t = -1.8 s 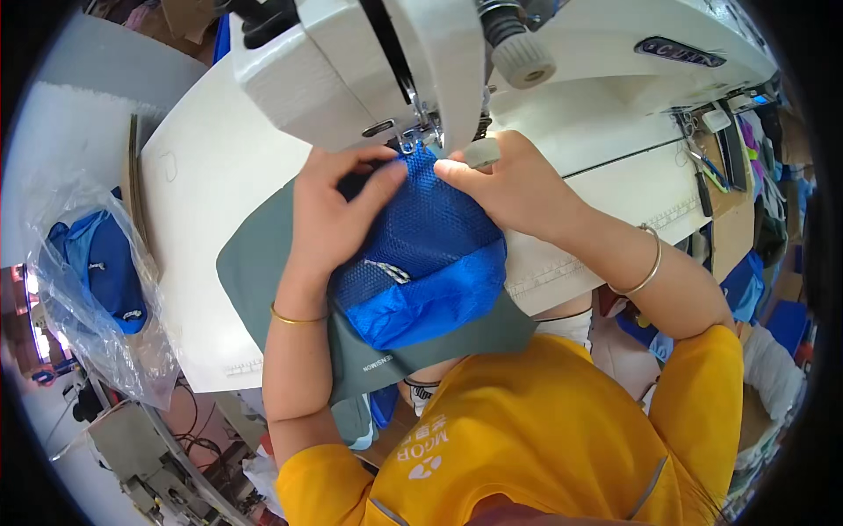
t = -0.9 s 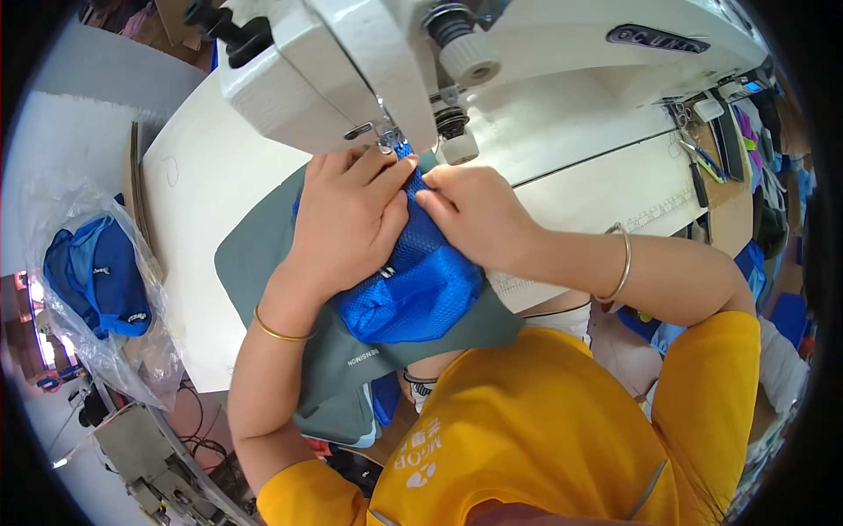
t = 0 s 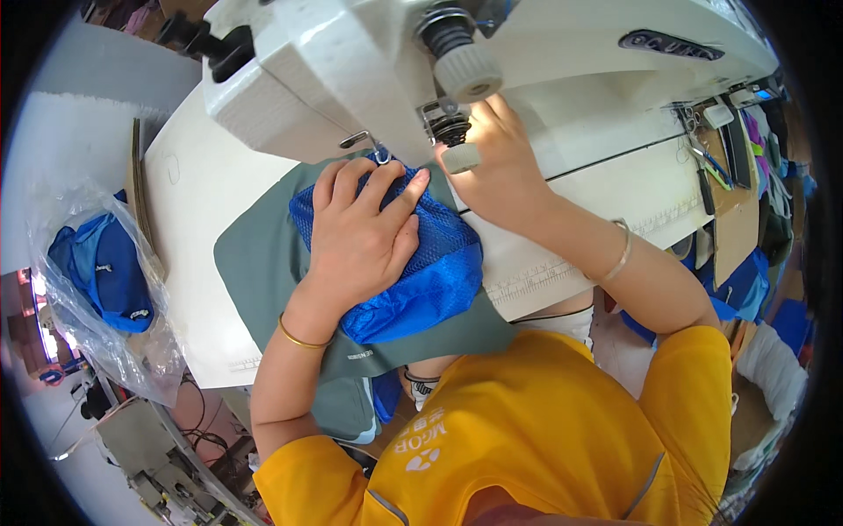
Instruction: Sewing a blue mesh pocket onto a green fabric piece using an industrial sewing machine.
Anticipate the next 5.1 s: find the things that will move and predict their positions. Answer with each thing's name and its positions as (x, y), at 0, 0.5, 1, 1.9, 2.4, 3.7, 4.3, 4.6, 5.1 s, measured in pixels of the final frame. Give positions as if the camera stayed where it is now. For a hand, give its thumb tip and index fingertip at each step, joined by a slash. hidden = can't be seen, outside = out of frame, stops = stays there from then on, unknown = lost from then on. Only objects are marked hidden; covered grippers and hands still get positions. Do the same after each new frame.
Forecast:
blue mesh pocket: (414, 256) (416, 252) (412, 250) (401, 231) (397, 227) (382, 237) (377, 232) (367, 219) (372, 210)
green fabric panel: (303, 270) (302, 270) (298, 280) (303, 264) (305, 261) (304, 270) (304, 265) (294, 253) (301, 247)
left hand: (407, 220)/(420, 178) (410, 222)/(418, 181) (405, 211)/(417, 175) (425, 319)/(431, 298) (433, 311)/(431, 286) (422, 267)/(433, 218) (419, 246)/(431, 199) (415, 235)/(416, 191) (434, 281)/(438, 264)
right hand: (437, 150)/(442, 143) (446, 171)/(442, 153) (454, 198)/(440, 176) (462, 239)/(470, 258) (434, 257)/(439, 290) (474, 325)/(469, 275) (479, 304)/(469, 254) (470, 290)/(459, 239) (478, 305)/(478, 274)

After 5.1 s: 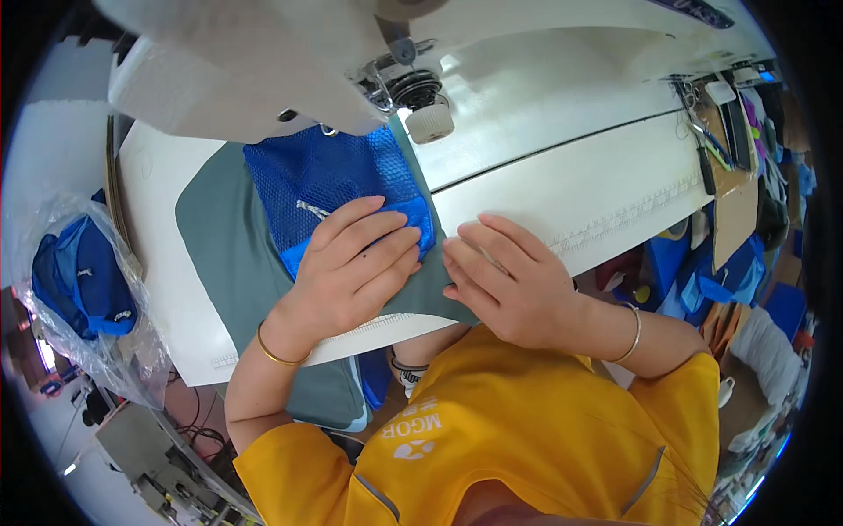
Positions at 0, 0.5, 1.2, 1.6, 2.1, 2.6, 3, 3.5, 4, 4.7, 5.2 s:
blue mesh pocket: (340, 192) (337, 196) (335, 193) (331, 191) (333, 190) (330, 190) (327, 175) (316, 156) (320, 149) (310, 150) (318, 156)
green fabric panel: (266, 237) (264, 237) (262, 240) (260, 238) (260, 237) (256, 240) (256, 230) (249, 207) (250, 204) (248, 209) (259, 220)
left hand: (411, 266)/(414, 249) (410, 273)/(400, 271) (432, 277)/(403, 216) (434, 282)/(407, 215) (424, 281)/(410, 221) (426, 282)/(412, 217) (430, 257)/(413, 192) (413, 217)/(396, 161) (389, 211)/(383, 174) (373, 187)/(368, 180) (235, 161)/(229, 127)
right hand: (460, 292)/(459, 258) (417, 254)/(442, 259) (414, 241)/(437, 280) (418, 239)/(438, 279) (418, 239)/(439, 276) (449, 287)/(440, 253) (457, 261)/(445, 227) (443, 227)/(430, 190) (436, 221)/(423, 180) (459, 228)/(446, 194) (464, 245)/(440, 210)

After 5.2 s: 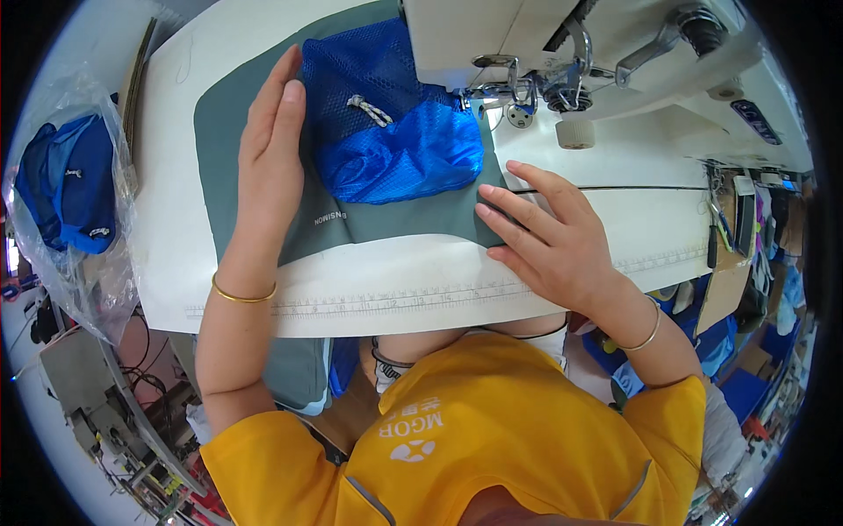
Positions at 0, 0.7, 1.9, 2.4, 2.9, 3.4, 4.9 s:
blue mesh pocket: (387, 121) (406, 114) (394, 117) (392, 111) (392, 148) (374, 113) (377, 116)
green fabric panel: (306, 164) (294, 142) (300, 144) (299, 140) (299, 160) (296, 155) (296, 148)
left hand: (301, 93)/(302, 58) (394, 197)/(434, 169) (433, 198)/(448, 181) (447, 190)/(444, 154) (446, 191)/(444, 156) (454, 191)/(457, 149) (430, 179)/(447, 160)
right hand: (500, 252)/(493, 211) (499, 256)/(496, 212) (482, 203)/(496, 196) (469, 164)/(466, 193) (461, 166)/(473, 189) (503, 169)/(497, 157) (488, 192)/(492, 173)

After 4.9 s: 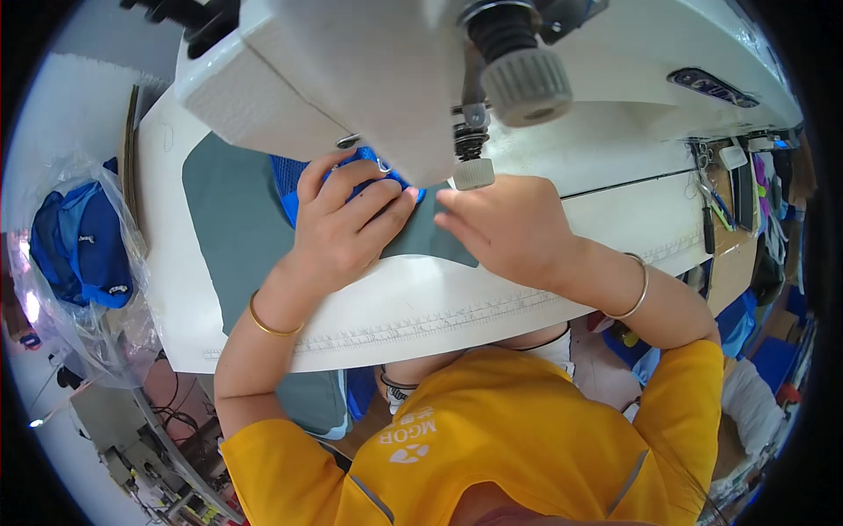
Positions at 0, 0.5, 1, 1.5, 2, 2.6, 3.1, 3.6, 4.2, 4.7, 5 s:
blue mesh pocket: (336, 168) (347, 177) (342, 172) (328, 170) (313, 179) (334, 162) (327, 154) (324, 161) (324, 157) (313, 142) (311, 140)
green fabric panel: (270, 210) (268, 209) (279, 218) (266, 214) (265, 217) (270, 208) (263, 190) (266, 199) (264, 197) (263, 187) (261, 188)
left hand: (396, 218)/(407, 198) (282, 174)/(287, 143) (277, 198)/(266, 170) (392, 218)/(411, 194) (392, 218)/(410, 199) (396, 216)/(411, 196) (396, 205)/(408, 189) (397, 211)/(404, 195) (397, 207)/(410, 191) (398, 197)/(410, 183) (398, 201)/(407, 183)
right hand: (451, 222)/(453, 203) (420, 186)/(423, 205) (423, 182)/(430, 196) (431, 187)/(431, 207) (461, 204)/(441, 187) (450, 222)/(443, 209) (463, 208)/(441, 192) (455, 215)/(448, 201) (467, 223)/(444, 199) (457, 201)/(450, 190) (462, 198)/(445, 186)

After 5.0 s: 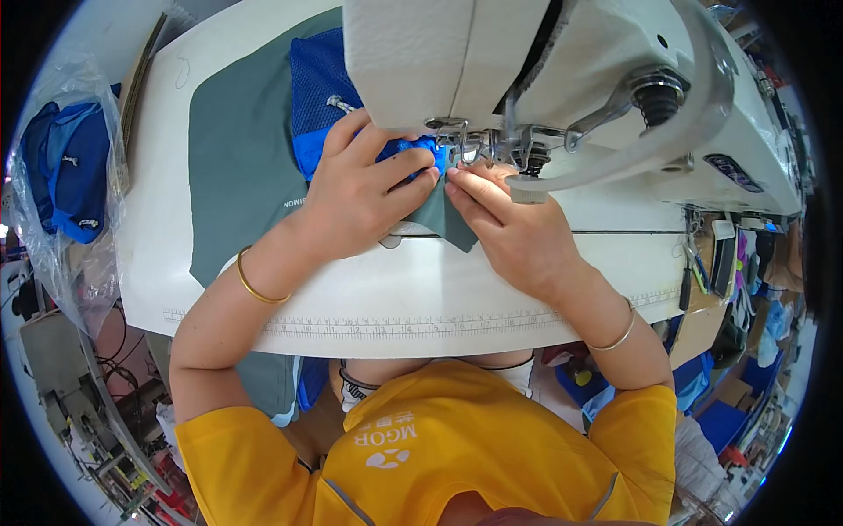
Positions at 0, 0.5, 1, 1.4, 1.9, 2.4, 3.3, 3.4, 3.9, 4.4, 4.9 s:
blue mesh pocket: (340, 113) (339, 111) (339, 107) (341, 103) (342, 100) (339, 119) (385, 244) stops
green fabric panel: (274, 147) (273, 144) (272, 140) (273, 140) (274, 136) (275, 136) (377, 321) (374, 319) (388, 323) (380, 322) (388, 320)
left hand: (410, 197)/(424, 181) (407, 192)/(423, 176) (406, 182)/(426, 166) (404, 173)/(425, 159) (407, 167)/(427, 155) (285, 197)/(275, 150) (394, 184)/(398, 173) (391, 162)/(384, 150) (397, 164)/(387, 153) (396, 166)/(359, 150) (408, 192)/(426, 166)
right hand: (473, 210)/(461, 194) (474, 213)/(463, 189) (477, 207)/(464, 184) (477, 207)/(465, 183) (475, 204)/(462, 176) (469, 220)/(470, 187) (459, 201)/(454, 202) (453, 193)/(448, 203) (445, 193)/(449, 222) (439, 197)/(448, 218) (443, 187)/(438, 186)

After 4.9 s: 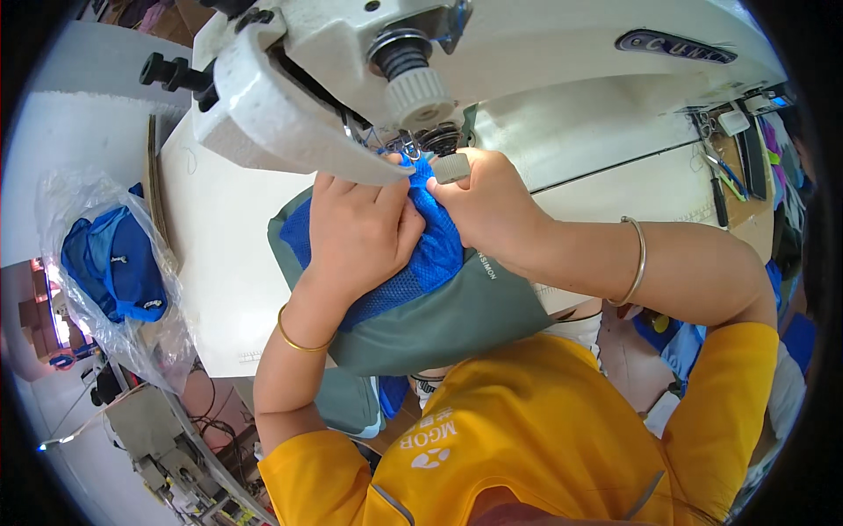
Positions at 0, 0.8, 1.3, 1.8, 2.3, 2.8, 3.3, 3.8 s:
blue mesh pocket: (390, 252) (385, 254) (376, 250) (355, 229) (351, 226) (341, 210) (339, 203) (335, 206)
green fabric panel: (415, 316) (409, 313) (397, 309) (375, 300) (377, 302) (362, 292) stops
left hand: (398, 199)/(404, 171) (424, 213)/(410, 183) (408, 217)/(404, 183) (412, 215)/(408, 184) (402, 220)/(413, 175) (385, 215)/(407, 171) stops
right hand: (430, 184)/(428, 183) (425, 197)/(428, 217) (468, 194)/(459, 158) (449, 257)/(435, 210) (454, 219)/(450, 180) (457, 214)/(445, 178) (466, 204)/(436, 166) (460, 228)/(442, 189)

